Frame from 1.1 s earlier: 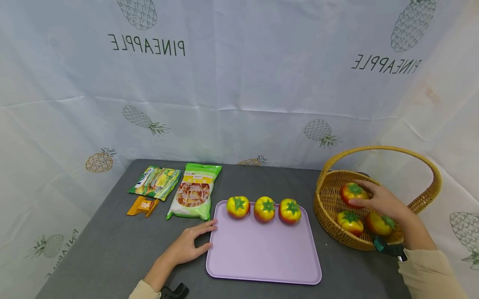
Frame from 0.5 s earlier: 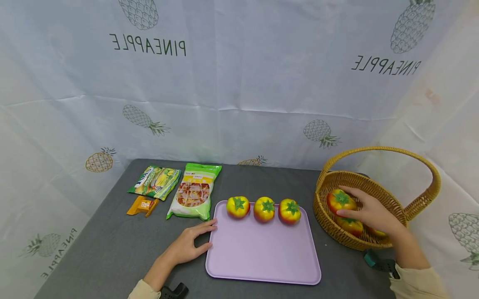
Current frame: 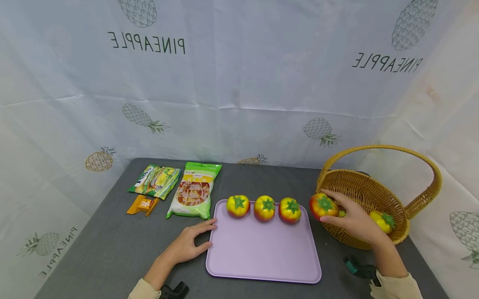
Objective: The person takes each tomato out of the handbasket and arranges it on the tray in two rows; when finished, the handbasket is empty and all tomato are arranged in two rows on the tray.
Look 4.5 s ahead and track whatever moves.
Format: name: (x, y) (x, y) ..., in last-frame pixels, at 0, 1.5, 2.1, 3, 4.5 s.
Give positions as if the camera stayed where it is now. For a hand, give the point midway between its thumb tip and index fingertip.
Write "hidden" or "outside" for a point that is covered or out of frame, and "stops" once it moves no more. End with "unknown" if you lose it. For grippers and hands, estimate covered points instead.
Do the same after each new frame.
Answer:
red-yellow tomato: (324, 207) (243, 232) (237, 239) stops
right hand: (323, 205) (239, 233) (231, 240) (230, 239) (285, 214)

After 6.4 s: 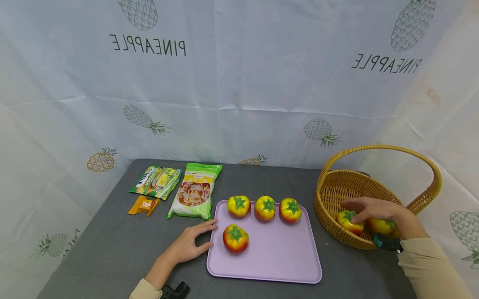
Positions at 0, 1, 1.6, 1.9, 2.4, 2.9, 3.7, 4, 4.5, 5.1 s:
red-yellow tomato: (350, 223) (349, 219) (345, 210) (329, 213) (296, 231) (271, 234) (267, 240) (267, 240) (266, 239) (260, 239)
right hand: (349, 213) (350, 217) (345, 207) (329, 211) (296, 228) (271, 234) (265, 240) (265, 239) (265, 237) (280, 231)

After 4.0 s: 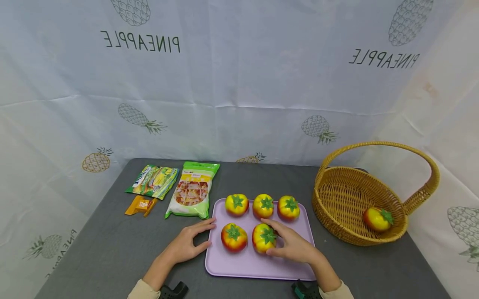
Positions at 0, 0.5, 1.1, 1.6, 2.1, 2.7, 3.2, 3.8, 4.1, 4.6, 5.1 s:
red-yellow tomato: (377, 219) (377, 219) (377, 219) (377, 219) (377, 219) (377, 219) (377, 219) (378, 218) (376, 218) (372, 212) (362, 204)
right hand: (263, 237) (263, 236) (279, 230) (321, 215) (361, 204) (379, 201) (378, 201) (376, 215) (378, 217) (372, 210) (360, 201)

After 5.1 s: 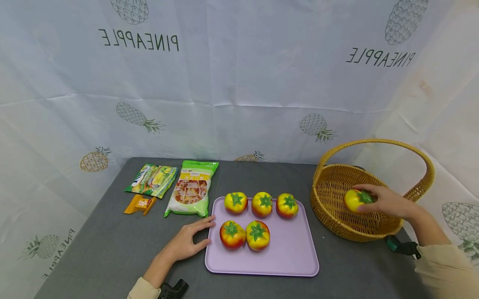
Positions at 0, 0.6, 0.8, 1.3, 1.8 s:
red-yellow tomato: (359, 201) (333, 214) (320, 222) (293, 233) (290, 236)
right hand: (357, 198) (332, 213) (319, 220) (291, 231) (286, 235)

